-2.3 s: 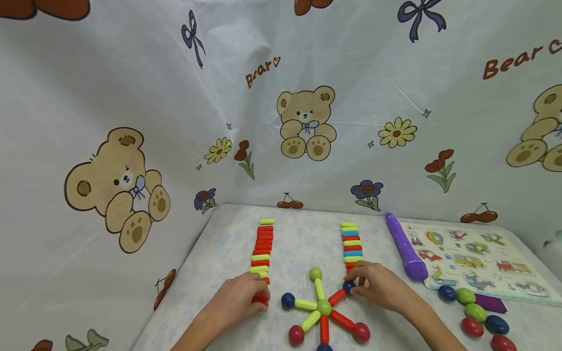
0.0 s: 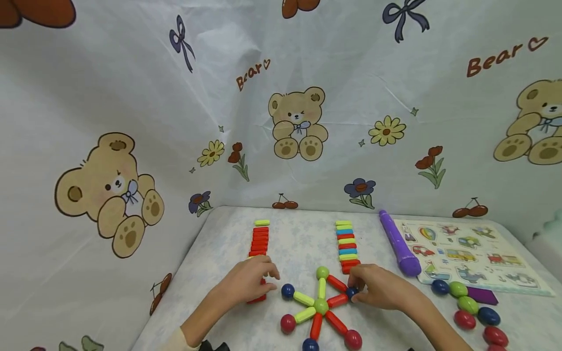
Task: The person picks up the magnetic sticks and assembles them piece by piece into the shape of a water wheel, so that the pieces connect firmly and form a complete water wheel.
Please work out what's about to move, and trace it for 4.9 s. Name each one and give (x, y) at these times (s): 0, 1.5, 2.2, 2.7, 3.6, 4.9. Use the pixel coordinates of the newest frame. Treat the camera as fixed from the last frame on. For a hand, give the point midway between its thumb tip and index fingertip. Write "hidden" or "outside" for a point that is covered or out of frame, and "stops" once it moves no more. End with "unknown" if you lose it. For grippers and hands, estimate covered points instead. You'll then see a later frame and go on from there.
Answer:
magnetic stick-and-ball wheel: (321, 306) (329, 309) (330, 310) (330, 310) (335, 307) (336, 309)
red magnetic stick: (337, 284) (353, 295) (354, 295) (354, 296) (365, 303) (367, 307)
red magnetic stick: (258, 298) (311, 277) (320, 278) (328, 279) (340, 280) (341, 281)
yellow-green magnetic stick: hidden (252, 290) (252, 290) (252, 290) (256, 290) (310, 280)
left hand: (282, 289) (315, 281) (324, 283) (330, 282) (262, 298) (316, 284)
right hand: (354, 298) (343, 287) (345, 285) (345, 286) (359, 290) (348, 289)

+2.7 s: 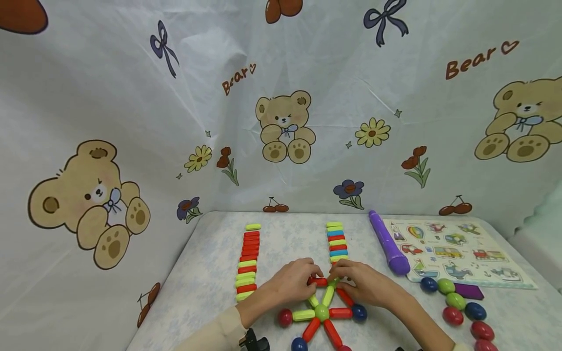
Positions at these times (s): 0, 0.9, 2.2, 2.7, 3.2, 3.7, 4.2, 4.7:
red magnetic stick: (345, 297) (356, 303) (358, 307) (358, 308) (358, 308) (358, 308) (350, 328) (350, 332)
red magnetic stick: (319, 282) (331, 282) (332, 283) (333, 283) (332, 283) (332, 283) (338, 294) (343, 297)
yellow-green magnetic stick: (244, 295) (246, 296) (300, 284) (302, 285) (304, 288) (305, 287) (312, 282) (315, 281)
left hand: (321, 284) (253, 303) (307, 287) (309, 287) (310, 289) (311, 290) (316, 283) (294, 278)
right hand: (336, 287) (350, 291) (339, 291) stops

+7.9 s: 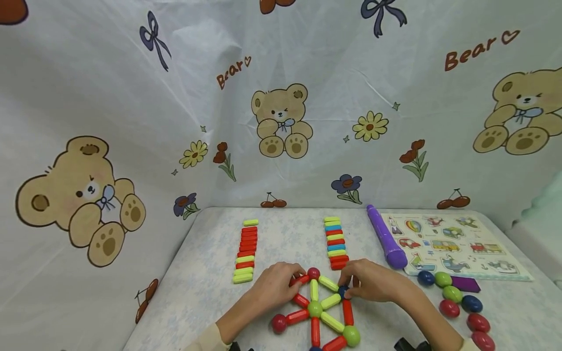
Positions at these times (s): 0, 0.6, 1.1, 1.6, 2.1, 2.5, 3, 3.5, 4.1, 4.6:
red magnetic stick: (334, 344) (331, 347) (324, 348) hidden hidden hidden (311, 348) (310, 348) (307, 347) (283, 337)
red magnetic stick: (348, 312) (351, 320) (350, 327) (347, 335) (347, 334) (346, 333) (345, 337) (345, 338) (343, 339) (318, 347)
yellow-green magnetic stick: (328, 284) (335, 288) (340, 292) (345, 300) (345, 299) (344, 299) (344, 301) (344, 301) (345, 305) (339, 319)
red magnetic stick: (301, 280) (308, 280) (312, 280) (320, 280) (319, 280) (318, 280) (319, 281) (319, 280) (322, 282) (325, 289)
yellow-green magnetic stick: (242, 278) (242, 278) (243, 279) (244, 281) (244, 284) (269, 278) (289, 281) (289, 283) (291, 285) (295, 279)
left hand: (307, 283) (313, 282) (267, 280) (252, 286) (255, 289) (282, 279) (300, 283) (301, 284) (303, 285) (306, 281)
right hand: (347, 295) (328, 286) (333, 288) (338, 287) (339, 288) (339, 287) (338, 288) (339, 289) (341, 291) (339, 301)

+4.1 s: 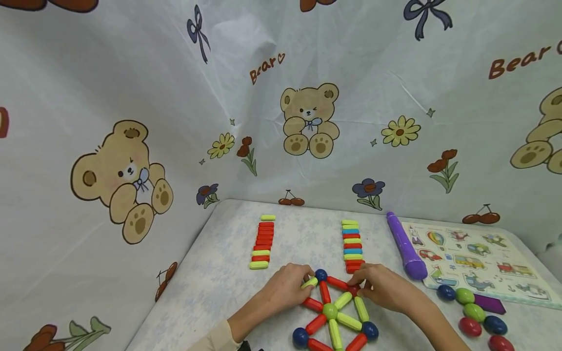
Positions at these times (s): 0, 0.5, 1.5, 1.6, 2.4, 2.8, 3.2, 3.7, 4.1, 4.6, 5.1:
red magnetic stick: (320, 346) (296, 334) (298, 325) (298, 325) (297, 324) (298, 324) (297, 325) (297, 325) (297, 325) (296, 323) (296, 320)
red magnetic stick: (357, 343) (330, 347) (328, 347) (328, 347) (319, 349) (319, 349) (319, 349) (319, 349) (321, 350) stops
yellow-green magnetic stick: (361, 309) (353, 323) (359, 334) (359, 333) (360, 342) (360, 342) (360, 342) (359, 342) (359, 343) (357, 340) (355, 333)
red magnetic stick: (338, 284) (341, 291) (354, 299) (354, 299) (359, 308) (359, 308) (359, 308) (359, 308) (359, 308) (356, 304) (352, 297)
yellow-green magnetic stick: (309, 284) (313, 278) (326, 279) (326, 279) (332, 285) (333, 285) (332, 284) (332, 285) (333, 284) (329, 281) (326, 278)
yellow-green magnetic stick: (258, 265) (258, 265) (260, 264) (259, 265) (274, 275) (293, 280) (302, 285) (303, 287) (304, 287) (302, 286) (300, 285)
left hand: (318, 285) (321, 281) (269, 271) (265, 272) (279, 280) (299, 282) (308, 287) (310, 291) (311, 293) (309, 291) (306, 287)
right hand: (357, 295) (355, 305) (347, 290) (348, 290) (352, 295) (352, 296) (352, 296) (352, 296) (352, 295) (348, 291) (348, 279)

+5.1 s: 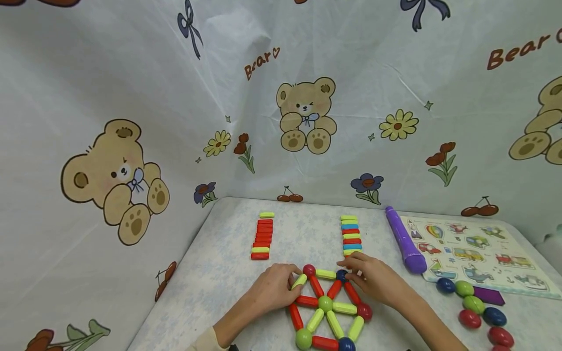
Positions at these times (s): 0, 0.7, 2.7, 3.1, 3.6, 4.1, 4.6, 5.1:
red magnetic stick: (355, 264) (358, 271) (326, 294) stops
dark blue magnetic ball: (445, 286) (445, 286) (443, 285) (443, 284) (375, 272) (331, 285) stops
red magnetic stick: (260, 256) (260, 256) (260, 256) (260, 256) (260, 256) (261, 256) (262, 256) (277, 263)
left hand: (305, 284) (308, 280) (332, 304) (333, 304) (328, 295) (275, 255) (267, 261) (283, 270)
right hand: (348, 275) (362, 277) (445, 277) (446, 288) (378, 278) (332, 290) stops

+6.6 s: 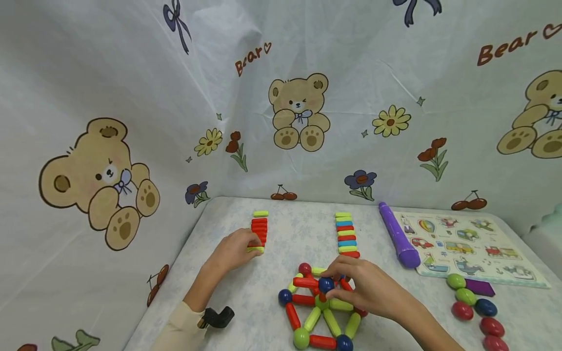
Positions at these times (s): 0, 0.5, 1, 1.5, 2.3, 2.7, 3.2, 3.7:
yellow-green magnetic stick: (256, 250) (257, 256) (283, 278) (285, 288) stops
green magnetic ball: (456, 282) (456, 282) (456, 282) (456, 282) (456, 281) (456, 281) (445, 273) (334, 260)
left hand: (264, 253) (265, 262) (286, 283) (289, 292) stops
right hand: (327, 289) (327, 289) (326, 291) (326, 291) (422, 277) (451, 283) (441, 276) (336, 267)

